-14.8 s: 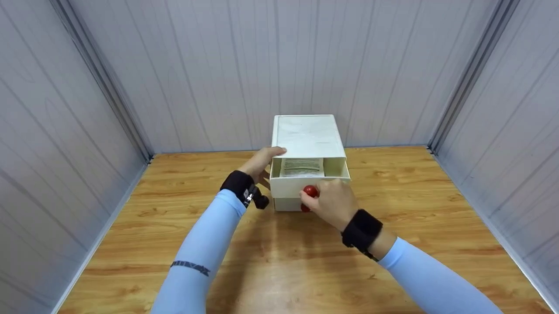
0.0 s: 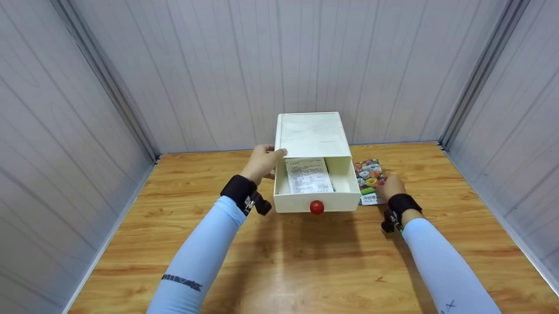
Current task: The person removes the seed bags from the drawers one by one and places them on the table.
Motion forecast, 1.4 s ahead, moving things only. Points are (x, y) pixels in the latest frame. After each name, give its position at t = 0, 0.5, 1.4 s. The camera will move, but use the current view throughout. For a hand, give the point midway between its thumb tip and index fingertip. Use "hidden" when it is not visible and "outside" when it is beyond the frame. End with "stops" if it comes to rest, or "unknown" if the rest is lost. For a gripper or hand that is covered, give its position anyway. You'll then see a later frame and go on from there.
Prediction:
right hand: (378, 181) (369, 193) (372, 176)

